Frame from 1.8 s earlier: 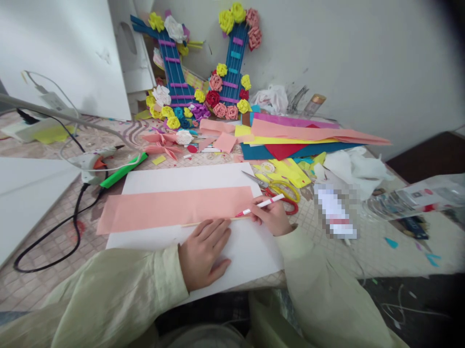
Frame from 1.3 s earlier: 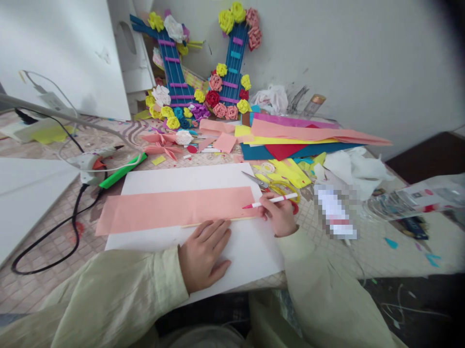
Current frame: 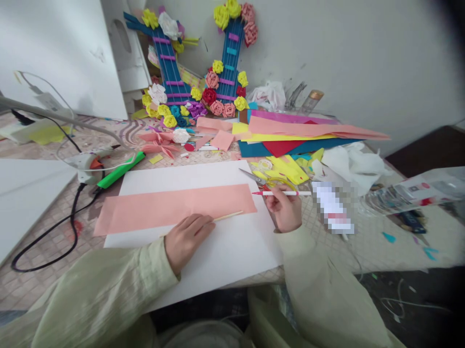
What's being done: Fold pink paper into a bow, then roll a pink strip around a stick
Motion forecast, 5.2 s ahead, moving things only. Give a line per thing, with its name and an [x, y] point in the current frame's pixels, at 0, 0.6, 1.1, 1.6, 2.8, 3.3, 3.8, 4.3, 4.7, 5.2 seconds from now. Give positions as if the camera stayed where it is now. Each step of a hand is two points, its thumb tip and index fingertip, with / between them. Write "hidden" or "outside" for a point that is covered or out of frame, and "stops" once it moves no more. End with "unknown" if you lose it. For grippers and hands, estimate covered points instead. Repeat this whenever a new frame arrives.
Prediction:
white marker with pink tip: [282, 193] [289, 221] [291, 218] [275, 218] [277, 217] [279, 218] [300, 214] [264, 206] stops
thin wooden stick: [205, 223] [219, 223] [219, 221] [220, 220] [221, 218] [221, 218] [221, 218] stops
left hand: [205, 230]/[216, 227] [223, 234]/[229, 228] [224, 231]/[230, 224] [225, 229]/[230, 223] [227, 224]/[232, 220] stops
right hand: [274, 188]/[274, 192] [273, 217]/[272, 211] [276, 214]/[275, 209] [262, 217]/[262, 213] [264, 216]/[263, 213] [266, 215]/[267, 210] [295, 205]/[278, 200] [246, 209]/[247, 209] [244, 210]/[245, 212] [245, 210]/[245, 212]

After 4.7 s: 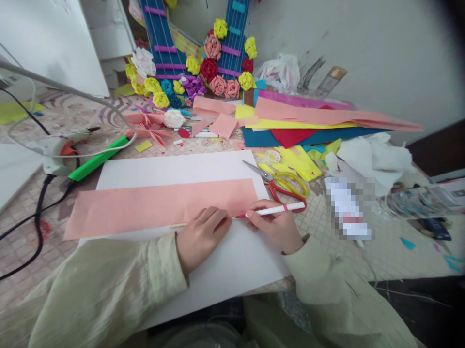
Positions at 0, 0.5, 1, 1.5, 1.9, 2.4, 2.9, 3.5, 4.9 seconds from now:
white marker with pink tip: [270, 211] [270, 210] [271, 210] [299, 202] [303, 201] [302, 201] [301, 201] [300, 202] [240, 204]
thin wooden stick: [214, 220] [214, 221] [215, 221] [216, 221] [204, 222] [186, 226] stops
left hand: [228, 228]/[232, 223] [228, 227]/[231, 223] [228, 228]/[231, 223] [227, 226]/[230, 224] [221, 232]/[228, 226] [193, 234]/[205, 228] [190, 234]/[204, 230] [189, 234]/[203, 230] [192, 233]/[201, 228]
right hand: [248, 213]/[248, 214] [249, 213]/[248, 215] [249, 213]/[248, 214] [279, 196]/[279, 198] [285, 195]/[284, 197] [283, 195]/[283, 197] [283, 195]/[284, 198] [283, 195]/[282, 198] [218, 211]/[218, 214]

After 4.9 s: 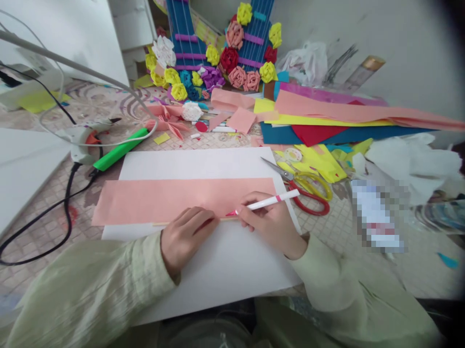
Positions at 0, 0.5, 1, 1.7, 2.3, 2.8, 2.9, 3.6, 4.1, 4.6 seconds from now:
white marker with pink tip: [263, 203] [257, 204] [256, 204] [256, 204] [272, 199] [314, 189] [306, 200] [286, 211] [286, 210] [292, 213]
thin wooden stick: [206, 220] [208, 220] [207, 220] [207, 220] [205, 220] [204, 221] [204, 221] [186, 232] [180, 231] [180, 231]
left hand: [212, 229]/[220, 224] [212, 228]/[220, 223] [212, 227]/[220, 222] [212, 227]/[220, 223] [212, 227]/[220, 222] [212, 228]/[221, 224] [211, 230]/[221, 225] [189, 243]/[205, 234] [184, 240]/[199, 232] [184, 238]/[198, 231]
right hand: [239, 209]/[239, 212] [235, 210]/[235, 215] [234, 210]/[235, 216] [235, 209]/[235, 215] [247, 200]/[248, 203] [299, 180]/[291, 174] [293, 187]/[283, 175] [276, 203]/[266, 191] [277, 201]/[270, 190] [284, 201]/[277, 189]

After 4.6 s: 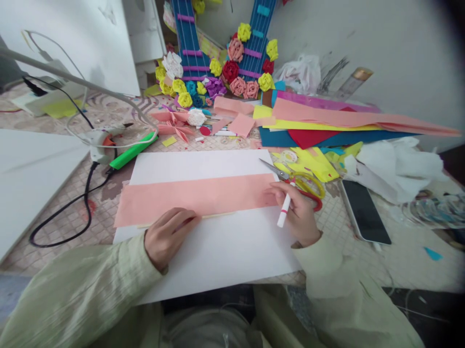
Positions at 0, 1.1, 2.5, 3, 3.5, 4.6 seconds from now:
white marker with pink tip: [286, 206] [440, 222] [297, 209] [331, 196] [330, 192] [234, 199]
right hand: [279, 196]/[272, 186] [406, 198]/[388, 185] [288, 198]/[281, 186] [311, 176]/[295, 169] [310, 173]/[295, 165] [213, 208]/[215, 210]

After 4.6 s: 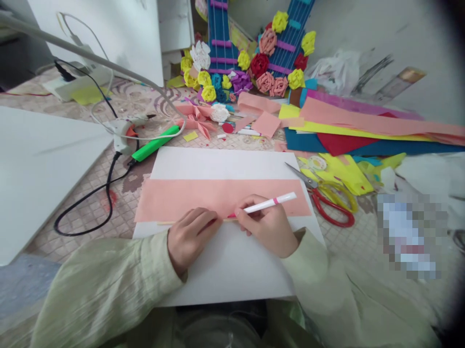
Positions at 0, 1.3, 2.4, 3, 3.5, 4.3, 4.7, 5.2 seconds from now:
white marker with pink tip: [262, 205] [260, 207] [342, 198] [309, 224] [309, 223] [311, 223] [318, 225] [379, 239]
thin wooden stick: [208, 221] [208, 219] [208, 220] [199, 225] [180, 229] [183, 227] [182, 227] [179, 227]
left hand: [216, 228]/[224, 224] [215, 228]/[224, 223] [215, 229]/[223, 224] [209, 234]/[222, 228] [183, 238]/[198, 232] stops
right hand: [238, 212]/[239, 215] [235, 212]/[236, 216] [314, 179]/[305, 172] [298, 208]/[291, 199] [299, 207]/[294, 198] [301, 208]/[296, 197] [311, 206]/[306, 196] [367, 210]/[354, 202]

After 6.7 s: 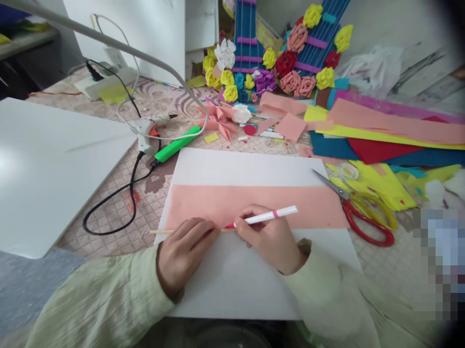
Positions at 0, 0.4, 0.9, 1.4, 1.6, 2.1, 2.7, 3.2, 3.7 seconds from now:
white marker with pink tip: [262, 217] [260, 218] [268, 218] [456, 263] [408, 284] [391, 280] [310, 279] [267, 271] [304, 250]
thin wooden stick: [205, 231] [204, 231] [204, 231] [203, 231] [205, 235] [195, 260] [198, 266] [197, 266] [193, 266]
left hand: [212, 241]/[224, 234] [211, 241]/[223, 233] [210, 242]/[222, 234] [205, 247]/[222, 238] [202, 250]/[224, 244] [191, 278]/[208, 267] [198, 276]/[216, 271] [197, 277]/[215, 271] [191, 276]/[211, 270]
right hand: [238, 222]/[239, 228] [237, 222]/[238, 229] [241, 220]/[243, 226] [416, 230]/[400, 215] [395, 246]/[378, 224] [375, 250]/[354, 231] [301, 255]/[286, 238] [249, 251]/[237, 236] [287, 230]/[281, 218]

